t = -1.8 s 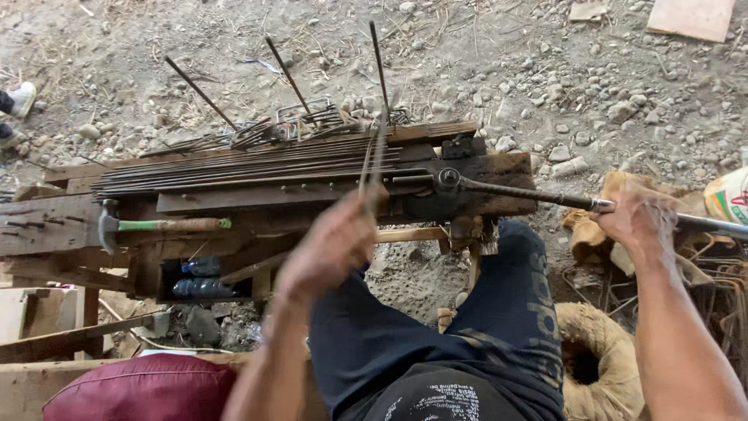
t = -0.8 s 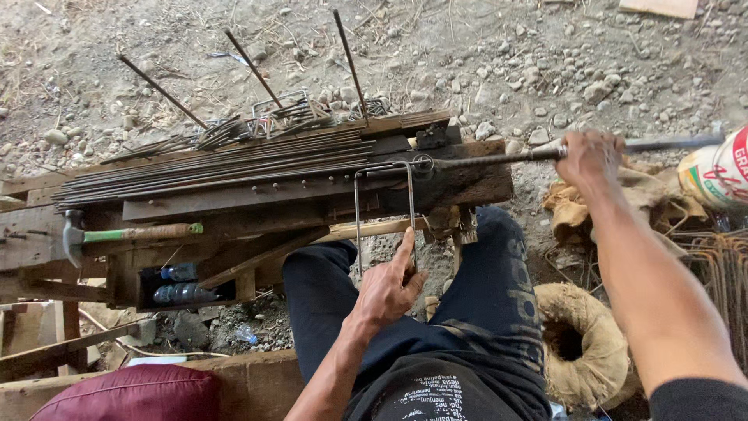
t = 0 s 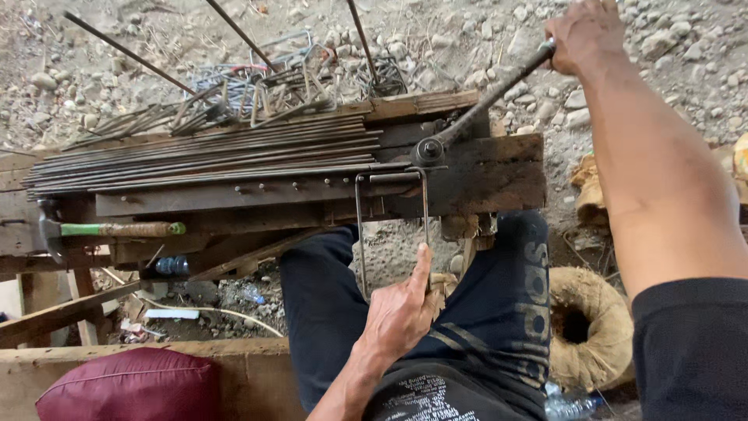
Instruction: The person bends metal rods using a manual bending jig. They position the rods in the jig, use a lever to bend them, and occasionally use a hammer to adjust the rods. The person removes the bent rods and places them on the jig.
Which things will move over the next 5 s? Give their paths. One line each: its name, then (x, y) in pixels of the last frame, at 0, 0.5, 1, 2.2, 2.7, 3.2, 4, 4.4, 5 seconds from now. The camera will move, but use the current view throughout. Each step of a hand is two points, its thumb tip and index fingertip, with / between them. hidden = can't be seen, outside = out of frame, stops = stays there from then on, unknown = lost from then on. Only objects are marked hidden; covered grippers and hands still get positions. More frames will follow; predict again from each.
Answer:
long metal bending lever: (549, 49) (553, 56) (578, 70) (595, 206) (562, 271) (586, 246) (598, 235) (423, 14) (423, 14)
rectangular bent steel rod: (393, 232) (393, 234) (392, 241) (388, 250) (390, 246) (394, 256) (408, 281) (378, 303) (386, 293)
left hand: (437, 293)/(424, 246) (431, 298)/(422, 245) (433, 297)/(421, 240) (423, 304)/(422, 248) (426, 299)/(422, 243) (434, 305)/(427, 254) (277, 269)/(281, 256) (286, 295)/(287, 283) (329, 316)/(342, 300)
right hand: (560, 51)/(557, 50) (565, 50)/(574, 47) (574, 103)/(579, 79) (592, 250)/(620, 249) (552, 298)/(574, 310) (577, 264)/(600, 281) (545, 261)/(552, 228) (451, 249)/(430, 264) (432, 235)/(430, 220)

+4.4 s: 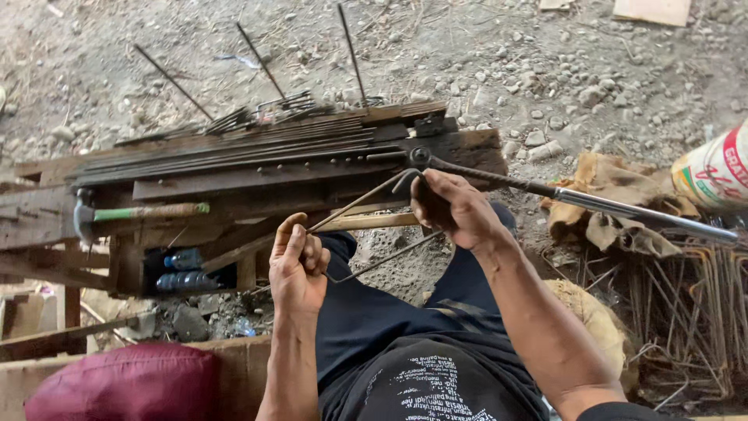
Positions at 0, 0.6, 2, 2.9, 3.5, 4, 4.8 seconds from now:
rectangular bent steel rod: (376, 227) (382, 235) (413, 245) (441, 204) (441, 203) (445, 202) (453, 196)
green-handled claw hammer: (131, 213) (131, 213) (224, 215) (518, 163) (555, 170) (498, 195) (510, 166)
left hand: (301, 228)/(302, 217) (333, 263)/(344, 250) (374, 256)/(370, 271) (397, 213)/(410, 210) (399, 213)/(403, 217) (402, 213)/(409, 214) (409, 205)/(419, 205)
right hand: (429, 173)/(415, 189) (416, 175)/(414, 169) (276, 248)/(272, 235) (528, 217)/(527, 234) (524, 213)/(522, 199) (498, 230)/(508, 242) (499, 208)/(504, 240)

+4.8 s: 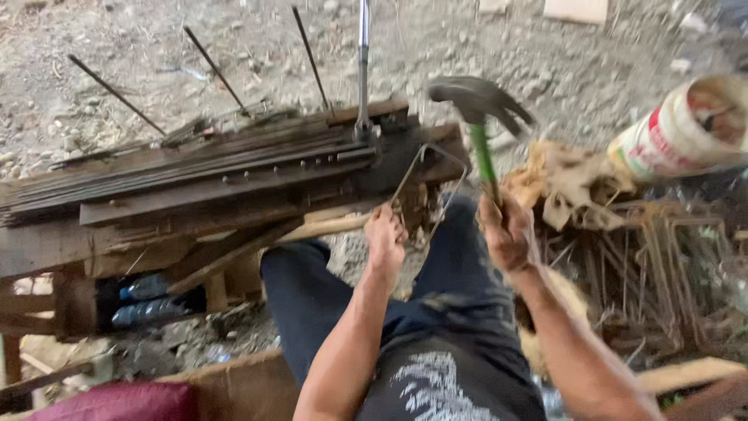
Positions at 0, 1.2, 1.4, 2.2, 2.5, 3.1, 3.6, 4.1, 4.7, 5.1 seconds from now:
rectangular bent steel rod: (428, 193) (403, 204) (411, 223) hidden hidden (341, 296) (365, 233) (188, 195) (85, 148) (93, 150)
green-handled claw hammer: (484, 158) (489, 141) (457, 136) (138, 259) (66, 242) (84, 242) stops
left hand: (386, 205)/(396, 204) (364, 253)/(371, 237) (376, 281)/(379, 263) (378, 310)/(389, 291) (363, 313)/(363, 309) (312, 295)/(326, 290) (311, 270)/(315, 257) (143, 230)/(162, 224) (45, 152)/(38, 156) (57, 156)/(43, 157)
right hand: (477, 199)/(484, 229) (483, 183)/(488, 201) (455, 185)/(454, 195) (211, 257)/(175, 251) (111, 242)/(68, 239) (276, 216)/(278, 220) (380, 190)/(373, 197) (397, 172)/(385, 166) (457, 204)/(449, 202) (453, 207)/(446, 204)

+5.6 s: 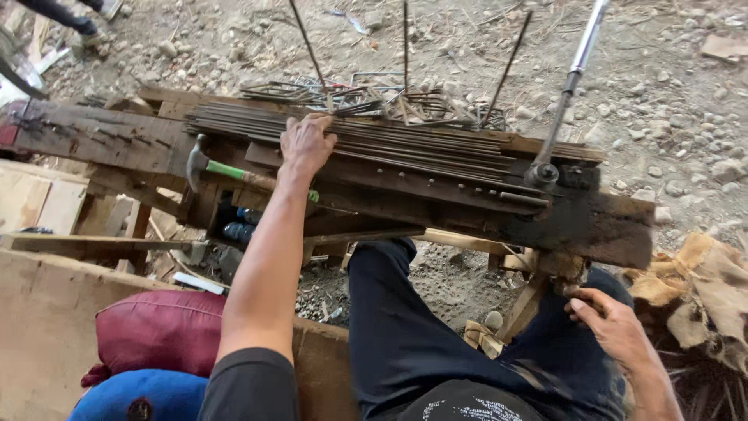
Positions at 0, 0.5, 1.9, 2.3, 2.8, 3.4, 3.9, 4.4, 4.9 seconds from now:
long thin steel rod: hidden hidden (391, 164) (511, 197) (644, 138) (612, 215) (596, 236) (593, 241) (419, 235)
left hand: (332, 135)/(331, 119) (343, 138)/(336, 127) (423, 162)/(419, 166) (545, 250)/(565, 237) (515, 319)/(521, 314) (573, 347)/(576, 352) (553, 357)/(549, 347) (524, 342)/(542, 340) (499, 284)/(517, 278)
right hand: (574, 302)/(566, 295) (568, 322)/(559, 315) (624, 319)/(626, 305) (627, 323)/(621, 325) (655, 255)/(651, 262) (574, 273)/(568, 270) (563, 274)/(556, 268) (560, 274)/(551, 263) (548, 317)/(530, 311)

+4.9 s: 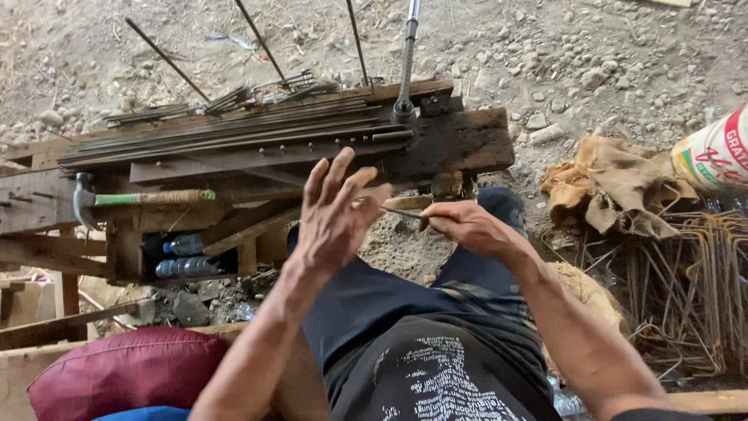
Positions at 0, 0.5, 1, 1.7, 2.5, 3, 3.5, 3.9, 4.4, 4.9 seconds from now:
long metal bending lever: (411, 28) (411, 28) (411, 28) (411, 28) (411, 28) (411, 28) (412, 34) (449, 56) (507, 52) (525, 62)
long thin steel rod: (298, 187) (262, 155) (262, 156) (261, 151) (263, 151) (258, 150) (255, 147) (262, 142) (268, 138) (272, 138)
left hand: (378, 205)/(387, 193) (295, 156)/(297, 154) (293, 148)/(290, 139) (290, 144)/(289, 138) (297, 149)/(291, 141) (299, 152)/(292, 141) (298, 146)/(292, 140) (301, 142)/(294, 141) (304, 140)/(299, 145) (304, 139)/(300, 146)
right hand: (434, 222)/(422, 225) (425, 136)/(425, 139) (421, 119)/(424, 114) (434, 122)/(431, 120) (424, 128)/(426, 128) (427, 127)/(427, 127) (427, 79)/(397, 54) (447, 64)/(441, 65) (512, 43)/(508, 48) (525, 61)/(527, 59)

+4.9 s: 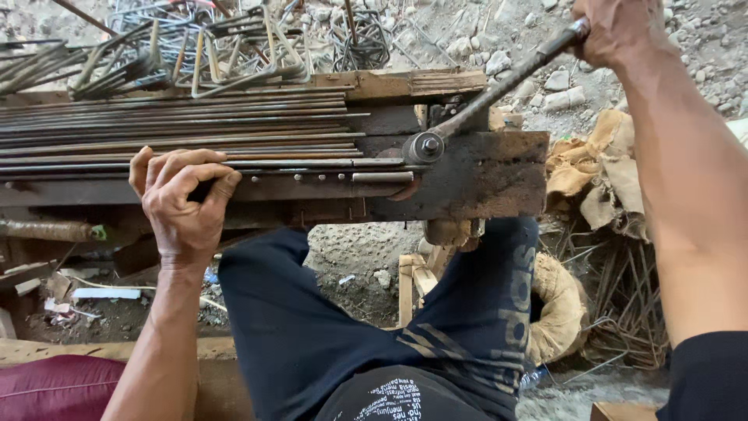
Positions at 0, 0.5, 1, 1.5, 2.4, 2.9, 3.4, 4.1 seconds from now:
long metal bending lever: (579, 29) (599, 48) (639, 161) (598, 360) (651, 221) (640, 135) (592, 50) (449, 28)
long thin steel rod: (181, 171) (169, 173) (168, 172) (168, 165) (158, 185) (169, 176) (155, 179) (143, 191)
left hand: (239, 167)/(232, 178) (237, 170)/(220, 155) (239, 168)/(227, 158) (243, 161)/(227, 149) (237, 166)/(228, 172) (232, 161)/(237, 172) (240, 175)/(252, 173) (207, 186)/(233, 146)
right hand: (583, 35)/(589, 36) (594, 67)/(593, 38) (592, 156)/(630, 165) (562, 302)/(584, 319) (597, 201)/(623, 169) (609, 124)/(611, 120) (551, 57)/outside (617, 291)/(637, 256)

